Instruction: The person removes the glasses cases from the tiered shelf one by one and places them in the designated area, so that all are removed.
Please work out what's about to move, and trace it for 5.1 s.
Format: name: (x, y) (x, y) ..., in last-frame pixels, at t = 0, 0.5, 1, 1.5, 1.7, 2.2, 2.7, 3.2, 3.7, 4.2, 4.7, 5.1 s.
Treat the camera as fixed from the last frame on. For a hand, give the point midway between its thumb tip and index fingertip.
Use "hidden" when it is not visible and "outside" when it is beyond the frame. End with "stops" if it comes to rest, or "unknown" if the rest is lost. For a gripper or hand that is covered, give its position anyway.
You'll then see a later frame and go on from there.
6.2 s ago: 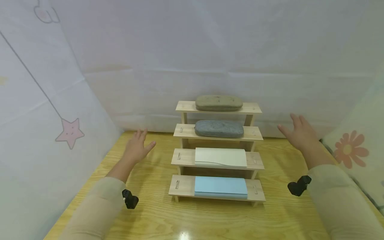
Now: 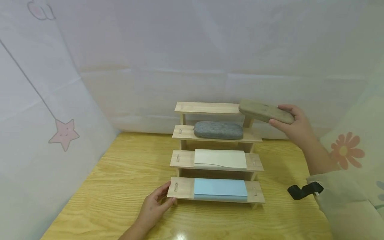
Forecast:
olive-brown glasses case: (266, 112) (287, 118) (302, 130) (303, 142) (302, 146) (299, 154) (298, 162) (295, 170) (293, 172) (292, 171) (290, 168) (290, 168)
right hand: (270, 113) (291, 119) (305, 130) (307, 143) (306, 146) (302, 155) (300, 165) (297, 172) (295, 174) (294, 174) (293, 172) (293, 171)

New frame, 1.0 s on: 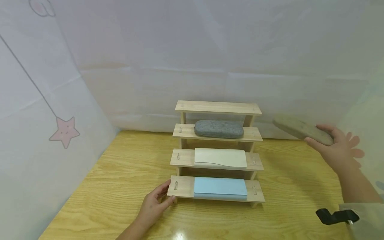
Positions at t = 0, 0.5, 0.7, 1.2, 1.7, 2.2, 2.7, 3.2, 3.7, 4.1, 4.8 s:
olive-brown glasses case: (303, 130) (304, 142) (302, 146) (300, 154) (298, 162) (295, 170) (293, 172) (292, 171) (291, 168) (290, 167) (291, 164)
right hand: (306, 129) (308, 143) (306, 146) (302, 155) (300, 165) (296, 172) (295, 174) (294, 173) (292, 172) (293, 170) unknown

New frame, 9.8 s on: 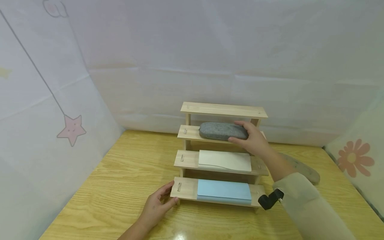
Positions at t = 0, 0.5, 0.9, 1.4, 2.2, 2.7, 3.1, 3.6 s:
gray glasses case: (224, 131) (224, 132) (224, 131) (225, 132) (232, 133) (241, 133) (245, 134) (253, 135)
right hand: (227, 130) (222, 132) (221, 133) (221, 133) (231, 134) (239, 135) (244, 136) (252, 136)

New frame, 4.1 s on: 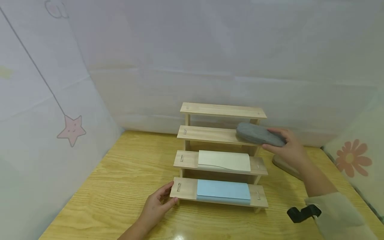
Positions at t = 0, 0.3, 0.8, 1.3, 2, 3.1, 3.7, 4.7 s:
gray glasses case: (262, 135) (268, 136) (280, 139) (291, 141) (302, 149) (296, 168) (294, 171) (292, 178)
right hand: (260, 137) (267, 138) (279, 139) (291, 142) (301, 150) (297, 170) (293, 176) (291, 180)

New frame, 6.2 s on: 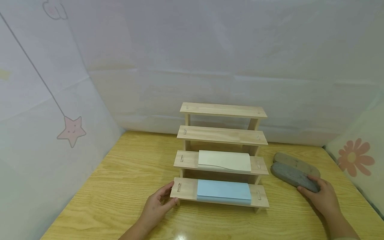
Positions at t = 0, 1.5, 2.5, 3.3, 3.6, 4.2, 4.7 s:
right hand: (299, 180) (304, 172) (285, 157) (265, 154) (258, 155) (245, 158) (236, 161)

